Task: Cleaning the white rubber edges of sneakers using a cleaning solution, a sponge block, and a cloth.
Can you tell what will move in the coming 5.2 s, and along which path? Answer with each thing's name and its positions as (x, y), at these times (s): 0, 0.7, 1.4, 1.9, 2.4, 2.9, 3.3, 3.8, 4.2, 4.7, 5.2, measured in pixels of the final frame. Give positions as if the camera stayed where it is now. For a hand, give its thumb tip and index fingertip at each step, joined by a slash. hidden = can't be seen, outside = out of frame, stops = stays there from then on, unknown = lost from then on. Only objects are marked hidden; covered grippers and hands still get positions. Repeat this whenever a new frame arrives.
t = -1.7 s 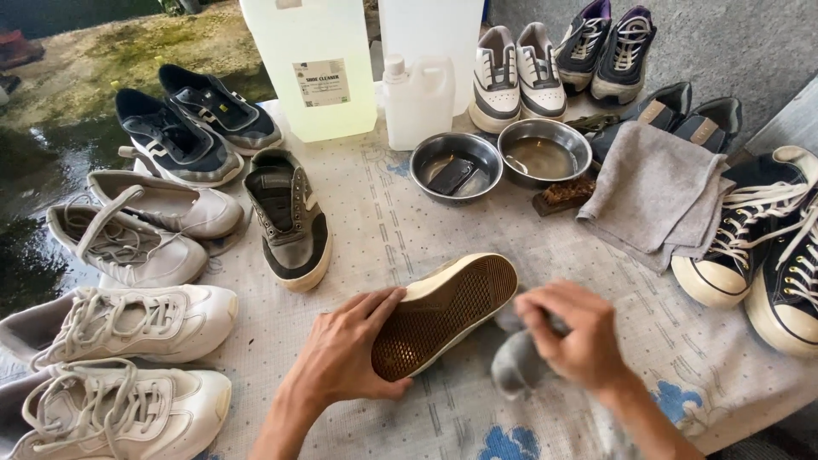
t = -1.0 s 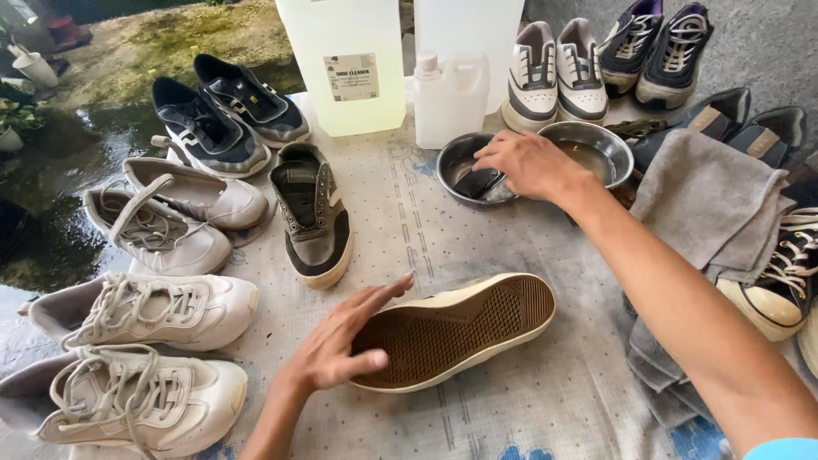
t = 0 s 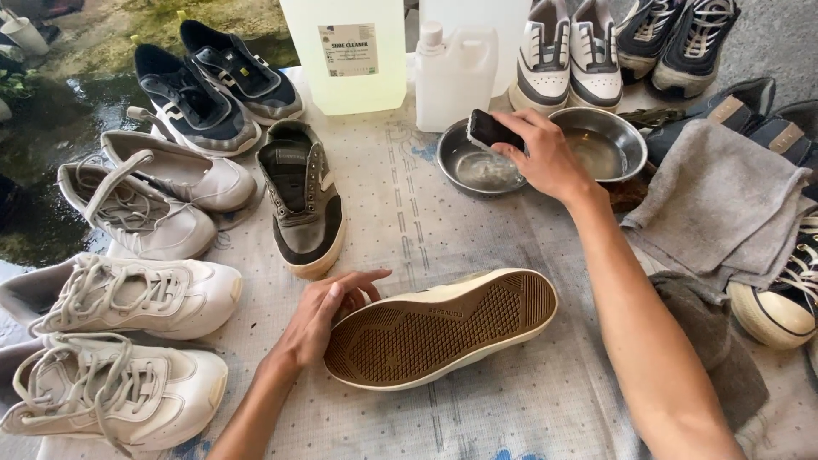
black sponge block: (495, 132) (491, 128) (501, 109) (509, 95) (505, 99) (500, 106) (511, 88) (516, 72) (541, 42) (534, 56) (560, 45)
left hand: (336, 286)/(387, 272) (327, 263)/(346, 269) (343, 272)/(353, 246) (346, 269)/(360, 260) (359, 274)/(363, 298) (358, 274)/(378, 279) (351, 271)/(379, 282) (355, 271)/(382, 286) (354, 271)/(383, 289) (355, 271)/(384, 288) (396, 317)/(403, 298)
right hand: (490, 146)/(488, 114) (482, 145)/(483, 110) (497, 125)/(504, 92) (504, 109)/(513, 72) (500, 117)/(508, 81) (501, 125)/(506, 92) (504, 106)/(515, 70) (509, 95)/(522, 53) (534, 66)/(556, 18) (532, 78)/(544, 34) (554, 80)/(580, 26)

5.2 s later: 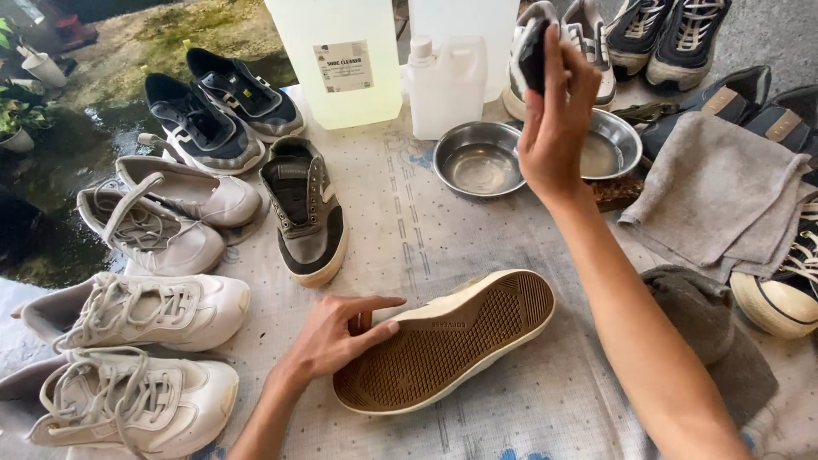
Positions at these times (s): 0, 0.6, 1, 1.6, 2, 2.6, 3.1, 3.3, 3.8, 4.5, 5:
black sponge block: (534, 57) (483, 125) (530, 58) (570, 117) (576, 138) (580, 133) (597, 101) (593, 104) (589, 107) (587, 110) (581, 116)
left hand: (397, 324)/(404, 305) (409, 350)/(428, 302) (391, 316)/(423, 297) (386, 315)/(424, 306) (385, 314)/(422, 306) (386, 315)/(422, 309) (386, 315)/(422, 308) (387, 316)/(423, 309) (389, 314)/(422, 311) (350, 280)/(369, 273) (348, 280)/(365, 282)
right hand: (536, 89)/(555, 37) (486, 143)/(478, 109) (535, 87)/(540, 39) (566, 132)/(561, 102) (574, 154)/(569, 128) (575, 151)/(575, 120) (585, 120)/(605, 79) (580, 123)/(600, 81) (578, 125)/(597, 83) (579, 125)/(594, 90) (575, 129)/(590, 93)

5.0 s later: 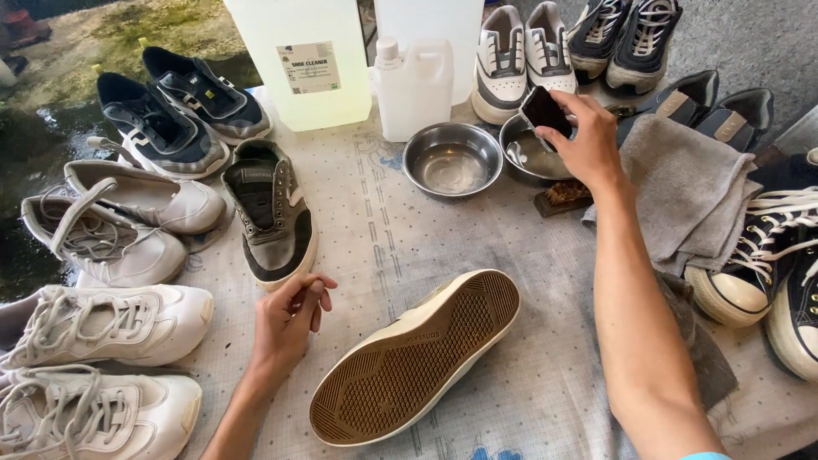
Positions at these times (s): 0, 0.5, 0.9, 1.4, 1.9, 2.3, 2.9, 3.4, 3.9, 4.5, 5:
black sponge block: (544, 115) (545, 115) (543, 115) (543, 114) (544, 113) (545, 114) (585, 53) (623, 38) (545, 115) (537, 117) (535, 127)
left hand: (317, 283)/(334, 285) (317, 306)/(352, 320) (307, 297)/(302, 353) (312, 303)/(312, 345) (293, 307)/(317, 316) (296, 291)/(344, 305) (369, 325)/(392, 296) (372, 301)/(402, 283) (441, 318)/(466, 260) (398, 299)/(386, 239) (376, 289)/(367, 249)
right hand: (539, 128)/(552, 93) (536, 129)/(552, 93) (536, 128)/(552, 92) (536, 127)/(552, 92) (537, 127)/(551, 92) (541, 126)/(553, 88) (590, 67)/(602, 32) (624, 48)/(645, 3) (551, 128)/(544, 98) (541, 133)/(534, 107) (539, 133)/(528, 117)

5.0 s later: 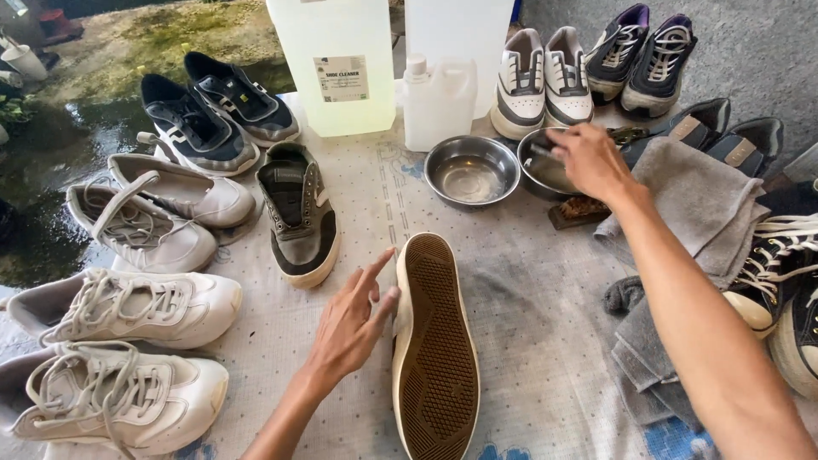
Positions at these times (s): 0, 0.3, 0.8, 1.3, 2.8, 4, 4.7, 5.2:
black sponge block: (551, 146) (565, 100) (559, 147) (562, 129) (565, 137) (548, 151) (572, 104) (567, 117)
left hand: (400, 291)/(390, 253) (382, 312)/(393, 274) (386, 306)/(370, 265) (357, 305)/(395, 315) (364, 314)/(385, 355) (369, 302)/(358, 260) (387, 317)/(394, 281) (391, 315)/(397, 281)
right hand: (555, 151)/(545, 136) (566, 117)/(562, 85) (563, 157)/(555, 127) (564, 144)/(565, 113) (566, 146)/(571, 120) (556, 166)/(549, 137) (575, 119)/(573, 88) (576, 122)/(563, 114)

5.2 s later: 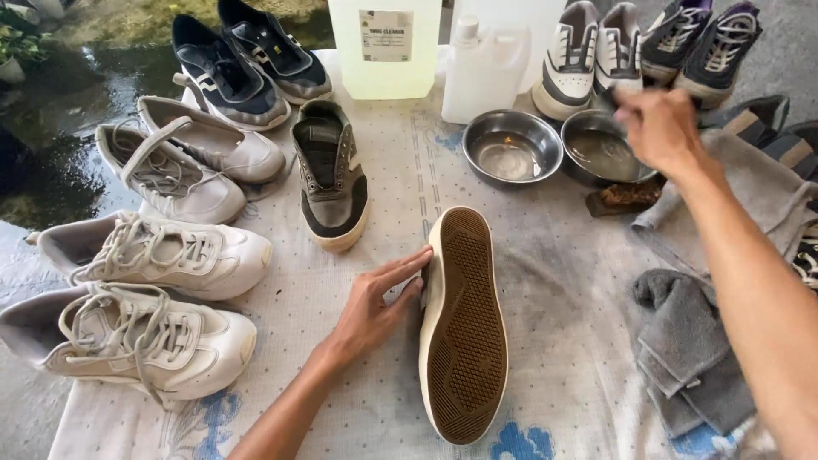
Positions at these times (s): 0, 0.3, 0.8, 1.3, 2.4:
black sponge block: (619, 101) (626, 92) (634, 94) (623, 91) (474, 243)
left hand: (423, 285)/(432, 251) (424, 291)/(436, 259) (423, 294)/(444, 265) (421, 293)/(438, 263) (420, 288)/(435, 263)
right hand: (629, 106)/(615, 98) (625, 108)/(630, 80) (632, 109)/(636, 82) (623, 108)/(628, 77) (468, 249)/(451, 211)

